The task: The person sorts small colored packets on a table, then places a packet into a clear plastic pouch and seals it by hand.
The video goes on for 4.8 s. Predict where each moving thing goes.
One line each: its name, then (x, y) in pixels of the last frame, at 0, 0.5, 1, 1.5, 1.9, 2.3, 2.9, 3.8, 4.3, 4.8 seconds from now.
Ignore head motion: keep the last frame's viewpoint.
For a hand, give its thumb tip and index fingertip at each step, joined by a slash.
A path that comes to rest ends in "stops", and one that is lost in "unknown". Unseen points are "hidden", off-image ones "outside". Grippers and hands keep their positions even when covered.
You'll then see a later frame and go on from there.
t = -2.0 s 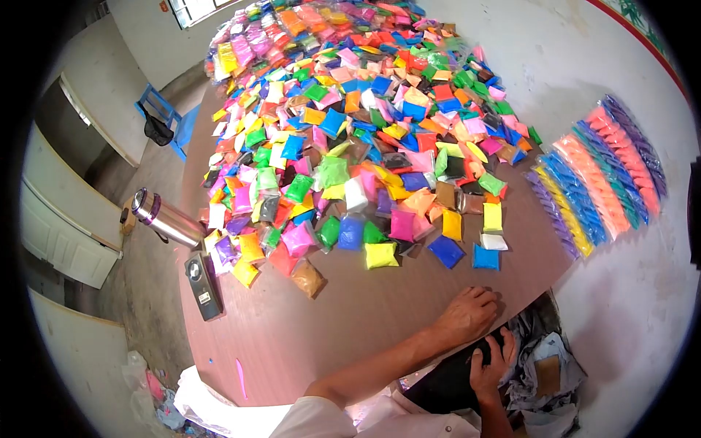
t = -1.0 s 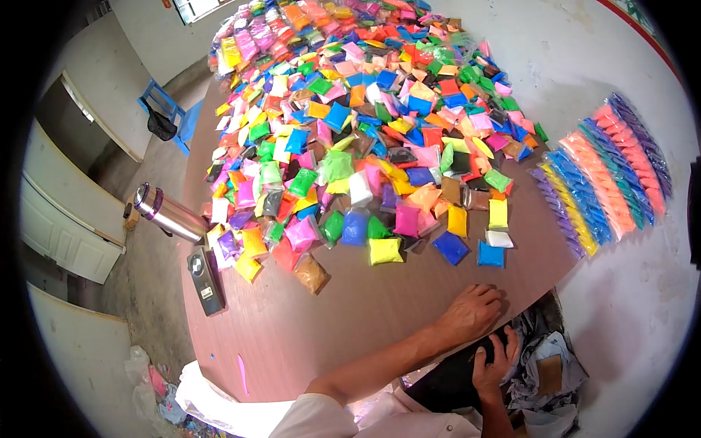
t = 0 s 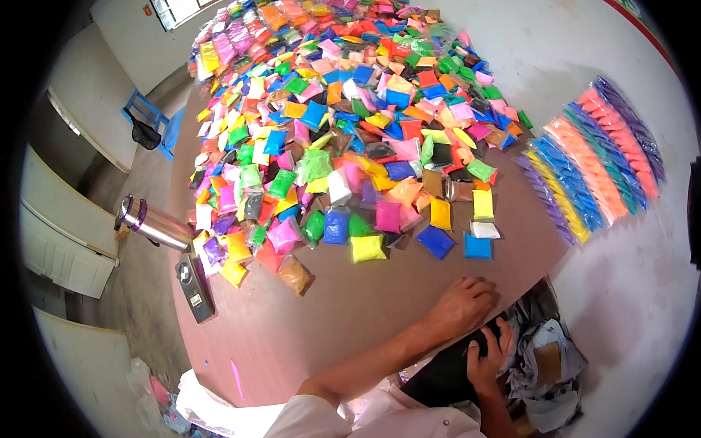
dark blue packet: (435, 242) (435, 236) (400, 280) (382, 317) (384, 311) (392, 344) (377, 340) (416, 350) (413, 349) (404, 350)
thin pink plastic tool: (237, 379) (237, 379) (237, 379) (237, 379) (237, 379) (237, 379) (237, 379) (237, 379) (235, 367) (286, 371)
left hand: (487, 308)/(489, 298) (459, 266)/(458, 254) (405, 309)/(410, 295) (385, 350)/(382, 335) (395, 342)/(391, 330) (396, 376)/(400, 373) (389, 356)/(386, 347) (294, 383)/(288, 379) (246, 379)/(242, 375) (287, 391)/(287, 385)
right hand: (475, 346)/(484, 332) (474, 346)/(481, 332) (466, 349)/(475, 335) (475, 356)/(484, 341) (466, 361)/(473, 349) (416, 353)/(415, 340) (399, 349)/(397, 344) (435, 358)/(435, 353) (435, 359)/(432, 359) (422, 365)/(420, 367)

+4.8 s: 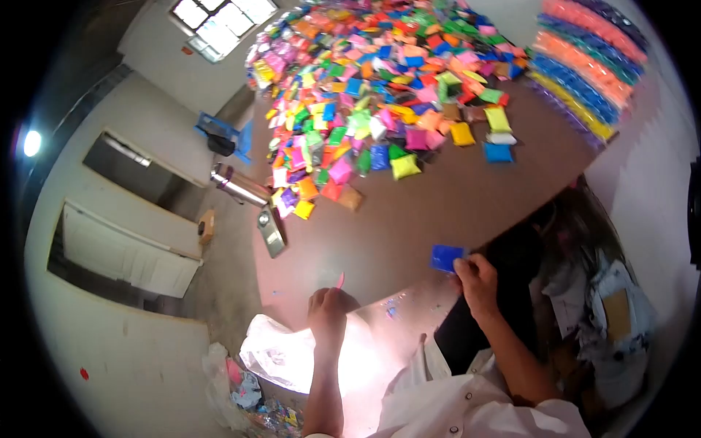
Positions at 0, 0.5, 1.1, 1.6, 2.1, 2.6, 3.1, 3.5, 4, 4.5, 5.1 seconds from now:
dark blue packet: (447, 258) (444, 259) (446, 260) (444, 262) (444, 262) (444, 265) (441, 262) (445, 261) (448, 257) (453, 257) (461, 269)
thin pink plastic tool: (340, 283) (398, 280) (449, 260) (430, 260) (433, 253) (443, 250) (431, 252) (438, 258) (431, 258) (421, 254) (401, 269)
left hand: (336, 296)/(337, 291) (396, 295)/(392, 286) (443, 269)/(441, 263) (423, 266)/(422, 267) (425, 259)/(425, 261) (433, 252)/(430, 255) (422, 257)/(423, 261) (431, 265)/(430, 269) (425, 263)/(422, 267) (413, 259)/(413, 263) (395, 276)/(392, 279)
right hand: (457, 260)/(459, 268) (458, 265)/(459, 271) (459, 270)/(460, 277) (459, 269)/(457, 275) (457, 269)/(458, 276) (455, 272)/(459, 279) (457, 271)/(459, 279) (461, 268)/(458, 280) (465, 265)/(461, 279) (469, 265)/(464, 277) (469, 275)/(468, 281)

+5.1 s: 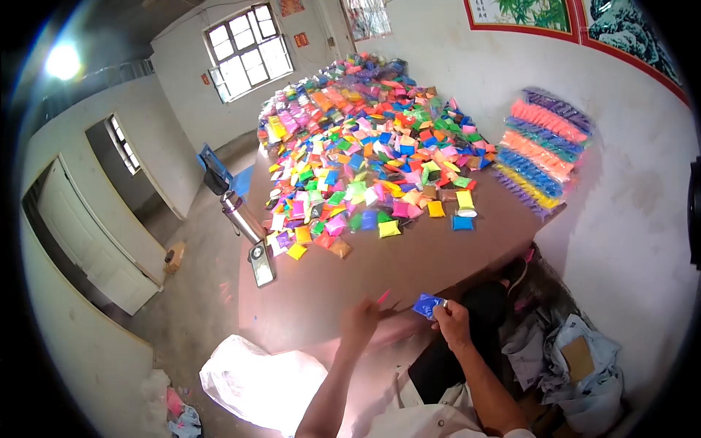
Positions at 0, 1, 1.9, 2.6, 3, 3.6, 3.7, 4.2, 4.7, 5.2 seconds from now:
dark blue packet: (428, 307) (429, 258) (415, 250) (363, 220) (363, 220) (363, 220) (363, 220) (357, 223) stops
thin pink plastic tool: (382, 298) (332, 296) (352, 258) (338, 230) stops
left hand: (376, 304)/(374, 307) (328, 302)/(328, 302) (346, 261)/(345, 261) (335, 234)/(333, 235) stops
right hand: (436, 307)/(435, 313) (435, 254)/(438, 248) (421, 237)/(419, 231) (373, 226)/(371, 216) (378, 220)/(376, 211) (411, 181)/(415, 180) (412, 179)/(414, 178) (364, 230)/(360, 221) (388, 228)/(385, 221) (391, 229)/(390, 221)

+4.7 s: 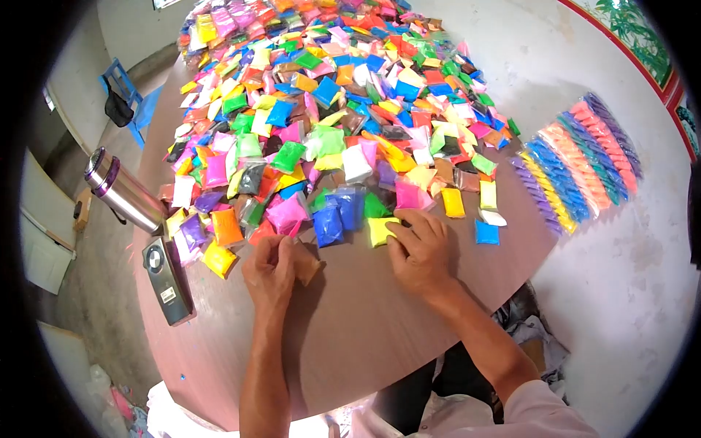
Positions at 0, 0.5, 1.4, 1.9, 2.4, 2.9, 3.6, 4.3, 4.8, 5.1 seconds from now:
right hand: (396, 240)/(393, 228) (401, 243)/(402, 229) (405, 239)/(405, 228) (410, 237)/(411, 227) (414, 235)/(414, 226) stops

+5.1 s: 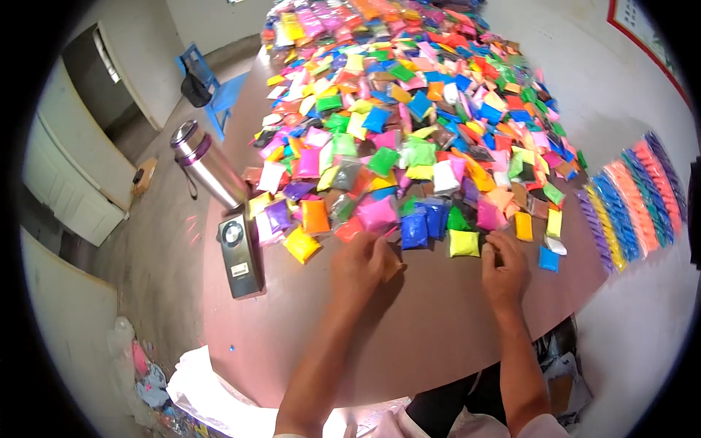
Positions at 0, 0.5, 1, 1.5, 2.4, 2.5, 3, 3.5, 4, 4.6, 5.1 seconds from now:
thin pink plastic tool: (390, 232) (381, 232) (375, 231) (352, 225) (304, 211) (290, 212) (298, 211) (356, 218) (379, 236) (318, 330) (334, 371)
red packet: (349, 229) (349, 229) (349, 229) (349, 229) (349, 229) (349, 229) (354, 238) (434, 263) (501, 293) (485, 307) (463, 330)
left hand: (380, 241)/(377, 241) (381, 239)/(376, 241) (382, 241)/(379, 242) (384, 245)/(377, 240) (313, 219)/(320, 225) (296, 218)/(305, 226) (301, 217)/(309, 226) (349, 226)/(348, 232) (357, 240)/(352, 241) (300, 327)/(295, 322) (474, 343)/(464, 329)
right hand: (490, 248)/(491, 241) (441, 192)/(441, 181) (398, 186)/(397, 176) (340, 219)/(335, 209) (386, 240)/(386, 231) (375, 252)/(373, 241) (359, 253)/(364, 243) (434, 285)/(440, 280) (497, 307)/(504, 288) (500, 310)/(493, 299) (487, 327)/(479, 323)

